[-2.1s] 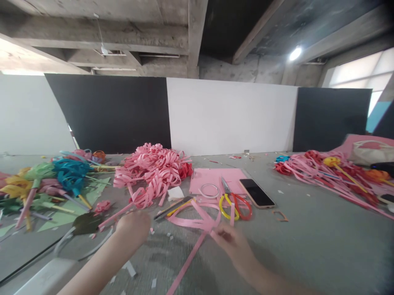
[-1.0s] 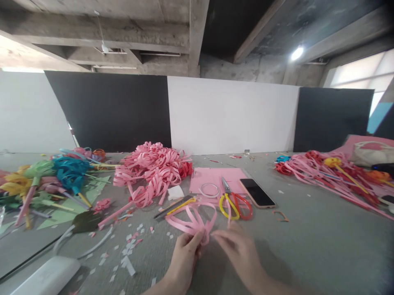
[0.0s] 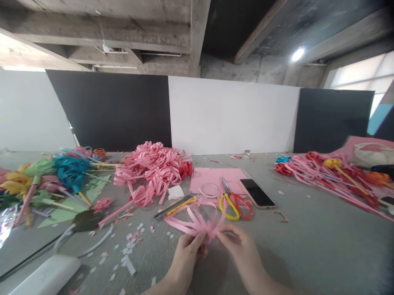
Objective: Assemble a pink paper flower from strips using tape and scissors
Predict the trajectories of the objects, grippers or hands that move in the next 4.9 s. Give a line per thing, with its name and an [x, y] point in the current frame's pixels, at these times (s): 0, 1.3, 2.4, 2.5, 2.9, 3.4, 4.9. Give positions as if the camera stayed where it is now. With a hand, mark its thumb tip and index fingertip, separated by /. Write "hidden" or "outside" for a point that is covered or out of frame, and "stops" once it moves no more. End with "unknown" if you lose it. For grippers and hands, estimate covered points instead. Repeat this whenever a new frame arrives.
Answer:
pink paper flower: [202, 224] [202, 224] [201, 223] [201, 223] [199, 223] [153, 182] [213, 241]
left hand: [207, 231]/[208, 242] [205, 229]/[206, 241] [207, 234]/[202, 247] [206, 234]/[202, 247] [206, 230]/[198, 245] [163, 179]/[152, 194] [229, 258]/[222, 258]
right hand: [219, 232]/[218, 234] [217, 237]/[211, 230] [218, 239]/[211, 231] [218, 239]/[211, 231] [219, 235]/[215, 223] [222, 231]/[218, 221] [202, 202]/[201, 198]

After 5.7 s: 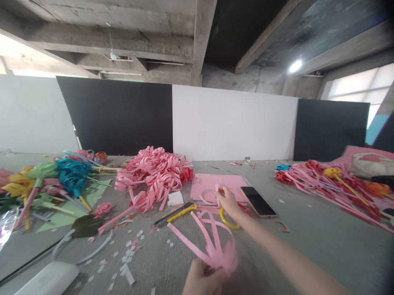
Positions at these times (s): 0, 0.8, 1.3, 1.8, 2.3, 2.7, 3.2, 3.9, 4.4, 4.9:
pink paper flower: [215, 248] [207, 238] [196, 228] [202, 231] stops
pink paper strip: [217, 195] [240, 175] [220, 229] [243, 250] [256, 256] [254, 252] [228, 250] [225, 251] [225, 248] [263, 214]
left hand: [232, 267]/[221, 278] [224, 250]/[220, 250] [207, 233]/[203, 244] [211, 241]/[209, 251] [215, 243]/[212, 252] [213, 245]/[210, 261] [205, 236]/[205, 250] [207, 237]/[206, 246] [207, 237]/[208, 245] [208, 238]/[210, 240]
right hand: [218, 191]/[216, 192] [243, 166]/[244, 167] [222, 230]/[223, 240] [214, 251]/[212, 261] [213, 254]/[210, 264] [214, 252]/[211, 259] [219, 247]/[215, 257] [220, 249]/[222, 255] [219, 251]/[215, 244] [255, 205]/[254, 205]

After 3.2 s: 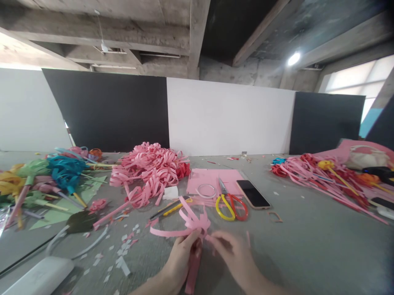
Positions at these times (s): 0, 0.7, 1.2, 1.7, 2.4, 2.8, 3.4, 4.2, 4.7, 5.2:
pink paper flower: [196, 224] [196, 223] [196, 223] [197, 225] [199, 227] [206, 217] [203, 226] stops
pink paper strip: [222, 241] [219, 242] [218, 239] [256, 205] [248, 245] [256, 252] [251, 254] [253, 253] [251, 250] [251, 250]
left hand: [199, 229]/[199, 241] [201, 229]/[200, 238] [201, 229]/[202, 237] [203, 230]/[205, 232] [207, 234]/[207, 233] [206, 238]/[207, 244] [204, 242]/[208, 249] [206, 243]/[213, 249] [205, 243]/[212, 251] [206, 242]/[209, 250]
right hand: [213, 238]/[209, 247] [214, 240]/[216, 246] [213, 242]/[209, 235] [248, 197]/[248, 197] [207, 245]/[207, 250] [215, 230]/[212, 233] [210, 245]/[205, 247] [211, 244]/[209, 251] [211, 245]/[209, 254] [211, 247]/[207, 252]

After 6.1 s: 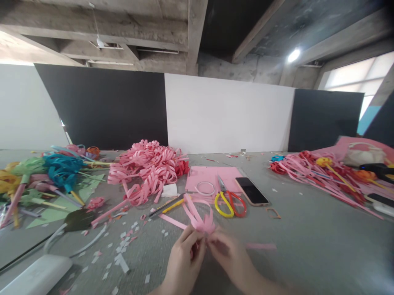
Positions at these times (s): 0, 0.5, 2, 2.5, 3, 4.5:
pink paper strip: [249, 246] [250, 246] [254, 251] [255, 255] [216, 223] [262, 246]
right hand: [210, 244]/[206, 250] [210, 243]/[205, 247] [212, 230]/[210, 238] [211, 231]/[208, 239] [216, 227]/[214, 227] [211, 237]/[206, 243]

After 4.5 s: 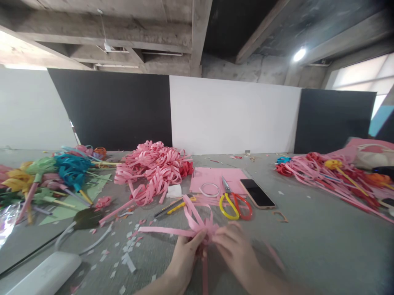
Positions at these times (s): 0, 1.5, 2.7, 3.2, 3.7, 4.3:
pink paper flower: [202, 227] [199, 225] [217, 246] [217, 243] stops
pink paper strip: [270, 250] [256, 248] hidden hidden hidden hidden
left hand: [205, 231]/[206, 236] [205, 230]/[196, 244] [231, 262]/[224, 268] [232, 257]/[223, 268] [231, 257]/[224, 265] [231, 256]/[222, 275]
right hand: [217, 239]/[212, 245] [224, 235]/[220, 233] [271, 234]/[261, 228] [207, 198]/[206, 198] [198, 200]/[198, 197] [201, 194]/[201, 190]

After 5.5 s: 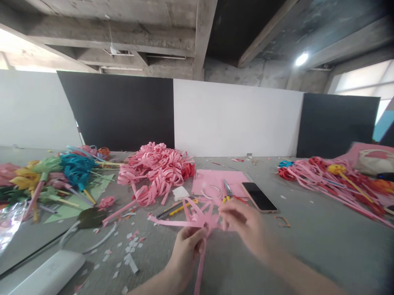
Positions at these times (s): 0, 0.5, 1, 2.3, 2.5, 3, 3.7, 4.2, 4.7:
pink paper flower: [202, 220] [203, 220] [204, 221] [205, 224] [205, 224] [206, 224] [211, 224] stops
pink paper strip: [215, 201] [219, 233] [212, 249] [213, 237] [212, 236] [212, 235] [219, 242] hidden hidden
left hand: [209, 229]/[207, 235] [208, 227]/[207, 232] [209, 228]/[208, 231] [209, 232]/[205, 244] [209, 234]/[205, 242] [207, 235]/[205, 241] [211, 233]/[209, 245] [209, 230]/[210, 235] [210, 235]/[211, 242]
right hand: [224, 213]/[219, 213] [225, 226]/[219, 238] [215, 245]/[213, 258] [214, 237]/[209, 252] [214, 237]/[208, 248] [213, 235]/[207, 246] [219, 228]/[213, 236] [216, 234]/[215, 250] [215, 237]/[212, 244]

